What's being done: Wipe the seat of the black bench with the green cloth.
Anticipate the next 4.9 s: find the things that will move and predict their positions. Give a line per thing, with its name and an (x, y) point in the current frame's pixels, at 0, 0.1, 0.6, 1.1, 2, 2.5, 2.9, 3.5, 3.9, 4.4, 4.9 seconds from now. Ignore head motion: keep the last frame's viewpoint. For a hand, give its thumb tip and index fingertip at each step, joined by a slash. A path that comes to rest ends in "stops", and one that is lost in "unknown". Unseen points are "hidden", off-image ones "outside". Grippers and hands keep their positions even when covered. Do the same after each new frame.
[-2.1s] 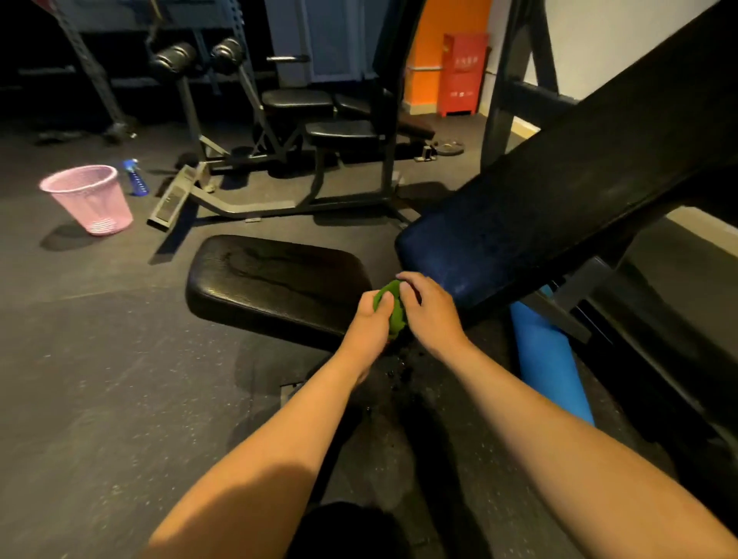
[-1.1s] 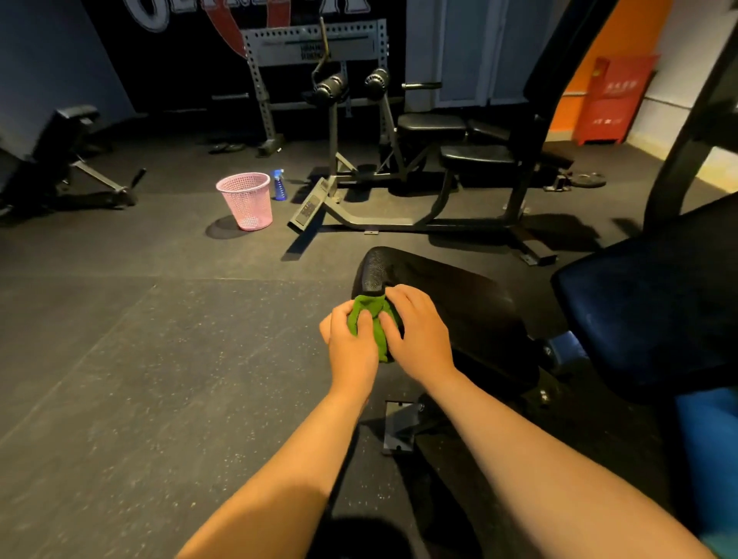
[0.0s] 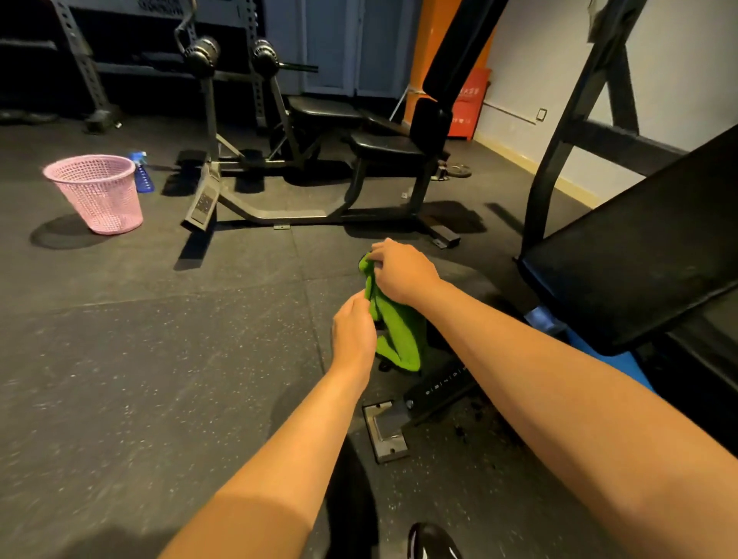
green cloth: (394, 323) (396, 325) (395, 343) (397, 314) (405, 304) (410, 308) (403, 282) (420, 299) (408, 285) (443, 299) (456, 314)
left hand: (367, 300)/(387, 303) (367, 299)/(386, 305) (367, 290)/(384, 301) (372, 295)/(392, 291) (368, 287)/(349, 262) (386, 287)/(386, 268) (385, 275)/(395, 277) (389, 289)/(400, 261) (399, 285)/(389, 264) (402, 304)/(407, 272) (419, 301)/(411, 277)
right hand: (381, 268)/(367, 262) (379, 271)/(369, 270) (390, 286)/(375, 270) (414, 274)/(389, 256) (390, 258)/(377, 230) (405, 315)/(418, 273) (411, 262)/(397, 248) (438, 302)/(433, 286) (404, 255)/(393, 245) (461, 294)/(452, 275) (461, 323)/(457, 291)

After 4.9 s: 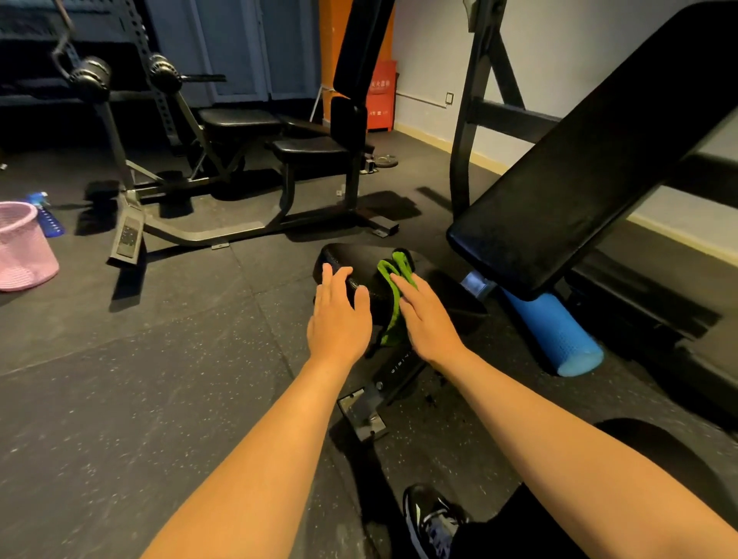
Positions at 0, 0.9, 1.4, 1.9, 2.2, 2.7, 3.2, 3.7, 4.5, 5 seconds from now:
green cloth: (395, 290) (411, 288) (424, 292) (385, 280) (416, 286) (380, 276) (302, 245) (364, 244) (351, 230) (395, 237)
left hand: (360, 286)/(350, 266) (354, 289)/(355, 273) (356, 287)/(353, 270) (360, 289)/(342, 269) (377, 292)/(342, 276) (366, 276)/(338, 273) (349, 266)/(335, 267) (352, 257)/(333, 237) (371, 260)/(350, 243) (371, 257)/(351, 239)
right hand: (401, 297)/(392, 270) (418, 316)/(403, 273) (421, 313)/(416, 276) (390, 311)/(376, 277) (419, 305)/(406, 276) (383, 273)/(362, 255) (319, 244)/(312, 258) (380, 241)/(369, 249) (363, 251)/(338, 240) (404, 256)/(383, 242)

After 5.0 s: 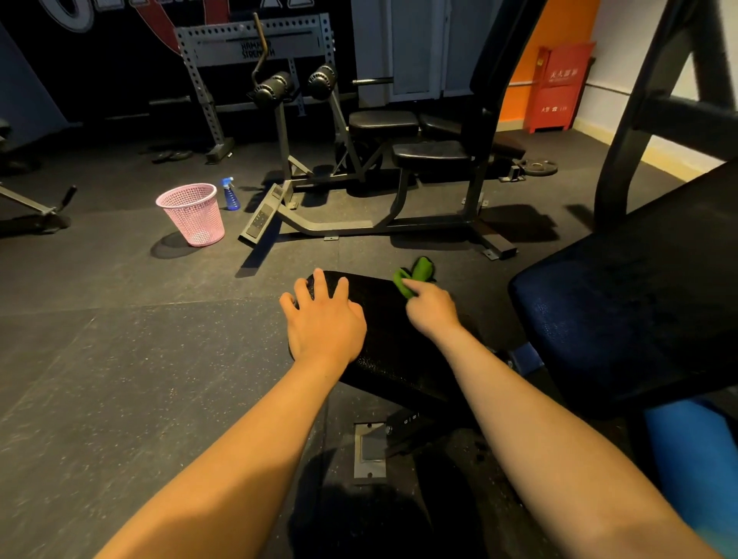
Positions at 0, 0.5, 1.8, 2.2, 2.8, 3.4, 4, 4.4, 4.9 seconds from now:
green cloth: (414, 277) (416, 298) (448, 379) (437, 374) (461, 380) (449, 357) (417, 310) (464, 318) (470, 327)
left hand: (347, 298)/(340, 272) (346, 304)/(347, 293) (376, 364)/(368, 331) (398, 379)/(391, 345) (418, 386)/(406, 348) (411, 370)/(397, 341) (406, 341)/(390, 312) (410, 322)/(396, 297) (414, 327)/(402, 305)
right hand: (416, 302)/(402, 279) (422, 325)/(407, 300) (445, 421)/(446, 370) (441, 425)/(433, 370) (443, 403)/(435, 367) (436, 352)/(421, 322) (407, 301)/(392, 281) (467, 304)/(456, 291) (466, 307)/(471, 285)

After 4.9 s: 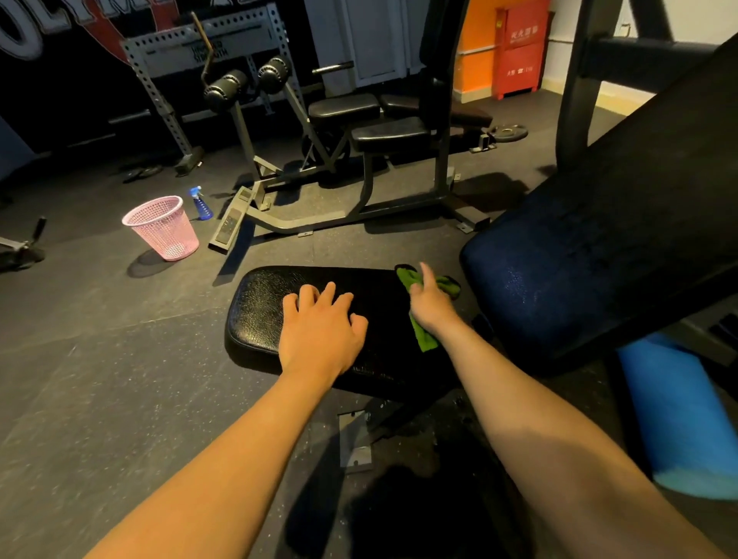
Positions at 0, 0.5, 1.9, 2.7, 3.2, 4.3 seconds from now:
green cloth: (424, 303) (441, 342) (417, 257) (335, 271) (317, 272) (276, 267)
left hand: (353, 311)/(344, 291) (394, 335)/(380, 309) (308, 284)/(296, 266) (269, 296)/(242, 288) (278, 283)/(250, 273) (239, 325)/(234, 320)
right hand: (416, 284)/(422, 260) (429, 325)/(433, 290) (396, 267)/(393, 258) (299, 266)/(301, 277) (300, 264)/(296, 275) (229, 286)/(225, 303)

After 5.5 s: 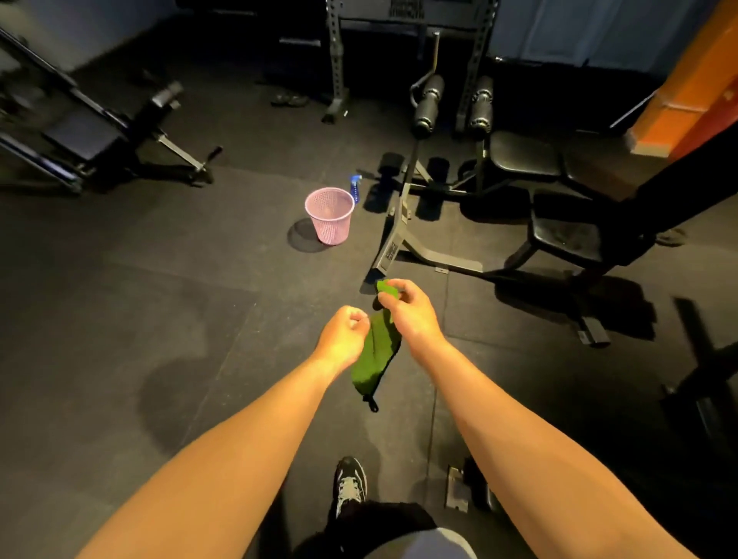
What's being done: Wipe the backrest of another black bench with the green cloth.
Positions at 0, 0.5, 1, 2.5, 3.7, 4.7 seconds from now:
green cloth: (377, 343) (425, 224) (502, 152) (681, 68) outside outside
left hand: (365, 320)/(367, 320) (416, 202)/(428, 197) (501, 136)/(496, 151) (685, 66)/(681, 65) outside outside
right hand: (380, 294)/(381, 286) (448, 197)/(443, 187) (529, 136)/(527, 140) (711, 62)/(706, 66) outside outside

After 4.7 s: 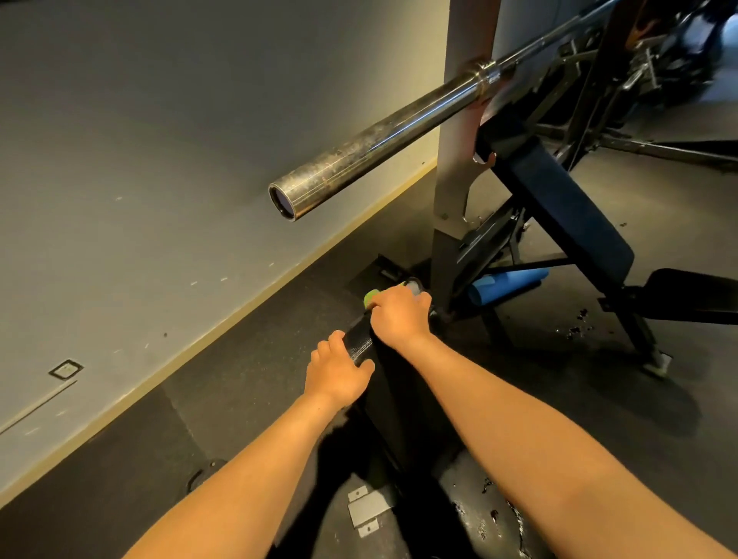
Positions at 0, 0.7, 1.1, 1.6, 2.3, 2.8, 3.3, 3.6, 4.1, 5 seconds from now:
green cloth: (372, 300) (364, 305) (411, 286) (373, 306) (347, 321) (355, 325) (352, 330) (344, 347) (341, 355) (332, 376)
left hand: (370, 359)/(343, 334) (377, 337)/(360, 314) (380, 332)/(360, 313) (379, 337)/(355, 313) (369, 358)/(351, 327) (371, 352)/(352, 328) (366, 355)/(352, 327) (369, 355)/(342, 338) (368, 386)/(339, 352) (346, 385)/(347, 367)
right hand: (386, 307)/(373, 313) (380, 319)/(358, 316) (422, 279)/(409, 278) (379, 305)/(367, 311) (354, 325)/(341, 325) (364, 319)/(355, 317) (362, 323)/(354, 323) (356, 342)/(341, 346) (358, 352)/(340, 351) (339, 379)/(326, 372)

